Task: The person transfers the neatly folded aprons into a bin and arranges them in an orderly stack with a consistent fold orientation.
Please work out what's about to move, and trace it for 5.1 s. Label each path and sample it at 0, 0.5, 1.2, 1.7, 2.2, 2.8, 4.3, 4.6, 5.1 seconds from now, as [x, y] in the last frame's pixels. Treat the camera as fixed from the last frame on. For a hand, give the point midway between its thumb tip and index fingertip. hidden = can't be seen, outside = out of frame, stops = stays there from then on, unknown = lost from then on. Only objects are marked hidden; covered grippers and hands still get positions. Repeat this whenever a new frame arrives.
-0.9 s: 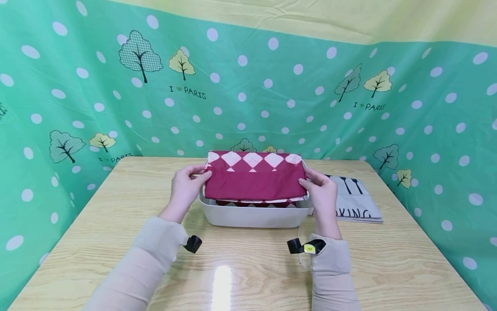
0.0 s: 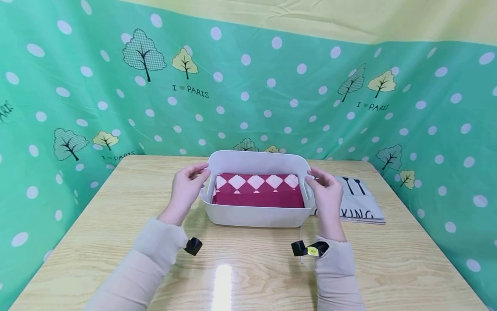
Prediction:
left hand: [204, 168] [205, 168] [212, 170] [218, 175] [230, 183] [242, 193] [266, 219] [270, 223] [274, 228]
right hand: [309, 172] [308, 171] [318, 170] [324, 172] [340, 176] [356, 185] [363, 191] [364, 192] [367, 195]

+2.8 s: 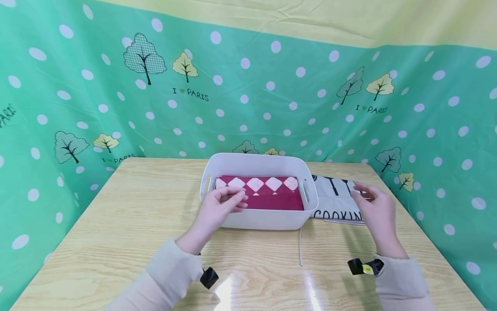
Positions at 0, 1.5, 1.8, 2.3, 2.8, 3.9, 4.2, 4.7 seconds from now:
left hand: [241, 195] [266, 221] [269, 225] [273, 230] [276, 236] [278, 242] [279, 241] [283, 241]
right hand: [354, 187] [362, 193] [363, 194] [366, 197] [369, 201] [374, 211] [375, 213] [377, 217]

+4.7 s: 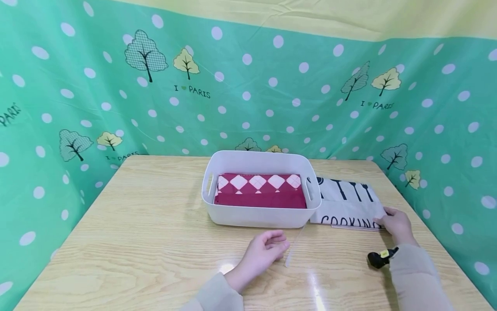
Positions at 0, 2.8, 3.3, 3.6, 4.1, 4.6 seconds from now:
folded white COOKING-print apron: [346, 203] [356, 233] [358, 236] stops
left hand: [285, 240] [314, 243] [318, 244] [316, 244] [316, 242] [313, 240]

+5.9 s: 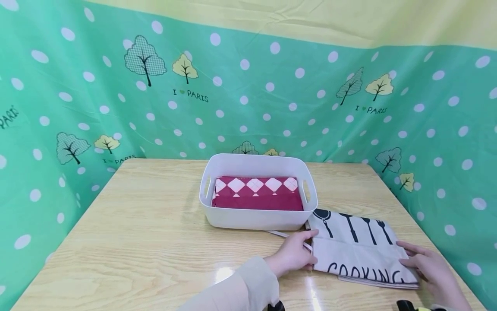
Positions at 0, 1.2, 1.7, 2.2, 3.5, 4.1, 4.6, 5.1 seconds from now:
folded white COOKING-print apron: [359, 247] [375, 239] [382, 235] [373, 228] [349, 218] [340, 218] [330, 214] [321, 209]
left hand: [316, 249] [335, 239] [342, 235] [335, 225] [306, 211] [297, 211] [285, 208] [276, 205]
right hand: [398, 256] [421, 240] [430, 237] [421, 227] [392, 219] [386, 215] [378, 212] [368, 209]

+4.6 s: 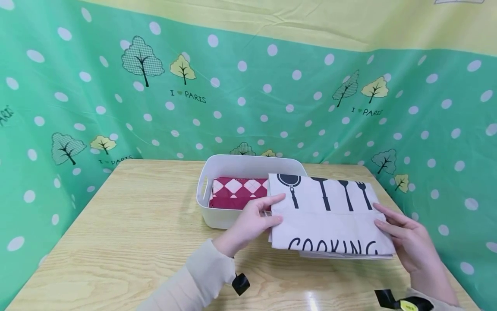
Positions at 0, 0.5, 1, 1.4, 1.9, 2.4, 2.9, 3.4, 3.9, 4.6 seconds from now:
folded white COOKING-print apron: [326, 214] [317, 210] [310, 206] [302, 199] [291, 192] [280, 186] [272, 181] [266, 178] [260, 178] hidden
left hand: [282, 209] [273, 205] [265, 201] [257, 196] [247, 189] [236, 182] [227, 176] [221, 171] [216, 171] unknown
right hand: [374, 212] [363, 209] [354, 204] [346, 196] [335, 188] [323, 182] [314, 177] [306, 174] [299, 174] unknown

